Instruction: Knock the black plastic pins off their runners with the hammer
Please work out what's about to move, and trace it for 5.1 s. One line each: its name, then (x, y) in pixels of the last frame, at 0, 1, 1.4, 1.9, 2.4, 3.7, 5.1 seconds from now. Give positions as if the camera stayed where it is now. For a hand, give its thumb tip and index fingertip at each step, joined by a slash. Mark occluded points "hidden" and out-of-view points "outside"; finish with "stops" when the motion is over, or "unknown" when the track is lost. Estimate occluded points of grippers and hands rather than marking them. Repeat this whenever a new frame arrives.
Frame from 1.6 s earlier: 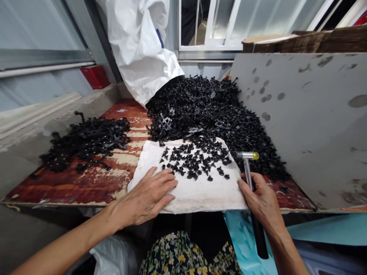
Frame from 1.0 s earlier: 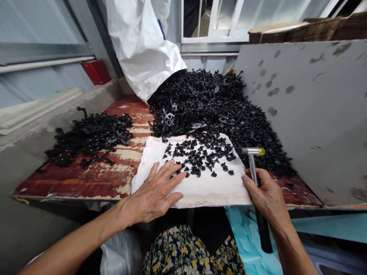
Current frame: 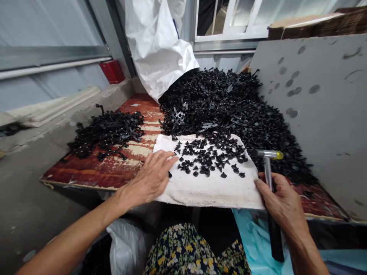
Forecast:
black plastic lattice runner: (169, 174) (159, 165) stops
left hand: (164, 173)/(177, 161) (181, 181)/(188, 167) (182, 183)/(191, 169) (192, 182)/(197, 167) (200, 187)/(211, 173) (205, 182)/(212, 184) (193, 162)/(193, 147)

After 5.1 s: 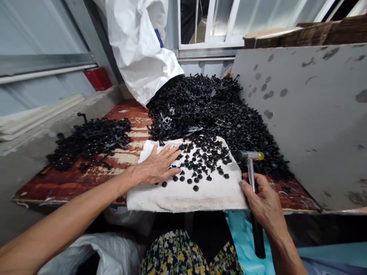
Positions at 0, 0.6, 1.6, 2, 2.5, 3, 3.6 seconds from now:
black plastic lattice runner: (143, 174) (143, 174) (143, 174) (143, 174) (143, 174) (137, 174) (130, 173)
left hand: (178, 167)/(179, 151) (174, 162)/(176, 149) (170, 172)/(175, 166) (174, 163)/(175, 167) (173, 160)/(176, 163) (160, 163)/(164, 166) (157, 174)/(160, 177)

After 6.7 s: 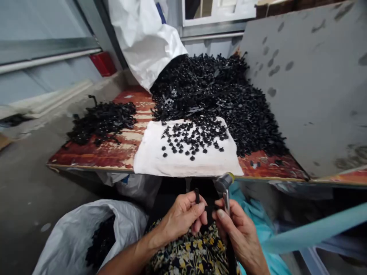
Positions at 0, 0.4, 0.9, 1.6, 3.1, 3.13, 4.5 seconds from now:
hammer with yellow tip and black handle: (228, 222) (221, 204) (223, 196) (219, 196) (187, 161) (187, 161) (186, 154)
black plastic lattice runner: (205, 209) (143, 163) (146, 157) stops
left hand: (207, 199)/(204, 206) (155, 154)/(149, 162) (158, 151)/(152, 155) (157, 151)/(152, 154) (155, 155)/(155, 154) (155, 155)/(154, 154) (154, 157)/(153, 158)
right hand: (218, 207)/(215, 204) (210, 189)/(212, 187) (212, 184)/(212, 183) (208, 186)/(208, 184) (190, 163)/(171, 150) (190, 163)/(171, 150) (186, 157)/(170, 142)

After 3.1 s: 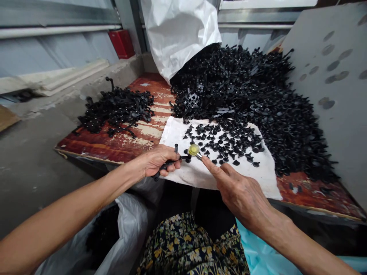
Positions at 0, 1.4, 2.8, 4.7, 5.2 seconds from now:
hammer with yellow tip and black handle: (221, 174) (225, 168) (230, 185) (226, 160) (223, 159)
black plastic lattice runner: (171, 160) (171, 162) (181, 160) (180, 159) (178, 156)
left hand: (179, 159)/(180, 159) (178, 161)/(179, 163) (182, 153)/(176, 164) stops
right hand: (223, 177)/(201, 157) (223, 171)/(205, 149) (224, 183)/(212, 164) (218, 161)/(202, 140) (213, 157)/(202, 140)

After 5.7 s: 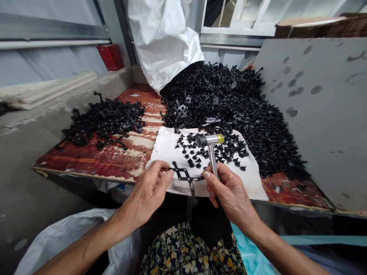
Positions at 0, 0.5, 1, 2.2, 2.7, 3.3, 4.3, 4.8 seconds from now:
hammer with yellow tip and black handle: (217, 182) (229, 193) (248, 198) (246, 196) (246, 195) (246, 195) (243, 192) (227, 178)
black plastic lattice runner: (185, 176) (197, 177) (186, 173) (185, 174) (184, 173) (186, 174) stops
left hand: (175, 168)/(174, 167) (199, 170)/(192, 175) (192, 167)/(185, 171) (186, 165)/(185, 172) (186, 164)/(185, 171) (187, 165)/(187, 172) (189, 167)/(185, 174) (188, 168)/(185, 176)
right hand: (203, 171)/(206, 176) (216, 177)/(215, 182) (238, 183)/(232, 187) (237, 179)/(234, 187) (235, 179)/(234, 187) (236, 179)/(234, 187) (234, 181)/(226, 168) (227, 178)/(209, 159)

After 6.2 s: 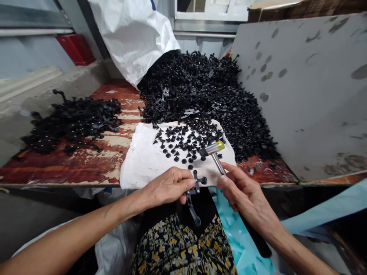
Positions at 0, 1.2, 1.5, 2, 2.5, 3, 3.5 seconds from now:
hammer with yellow tip and black handle: (232, 191) (228, 188) (229, 190) (229, 189) (229, 189) (229, 189) (230, 183)
black plastic lattice runner: (193, 192) (176, 173) (177, 171) (178, 171) (177, 171) (177, 167) (176, 165)
left hand: (198, 183)/(189, 194) (190, 168)/(180, 171) (187, 164)/(184, 170) (190, 164)/(184, 169) (188, 164)/(184, 169) (188, 164)/(181, 164) (188, 165)/(182, 164)
right hand: (219, 176)/(214, 163) (221, 171)/(218, 167) (222, 171)/(220, 168) (222, 171)/(219, 170) (221, 172)/(219, 170) (221, 174)/(216, 168) (224, 183)/(213, 161)

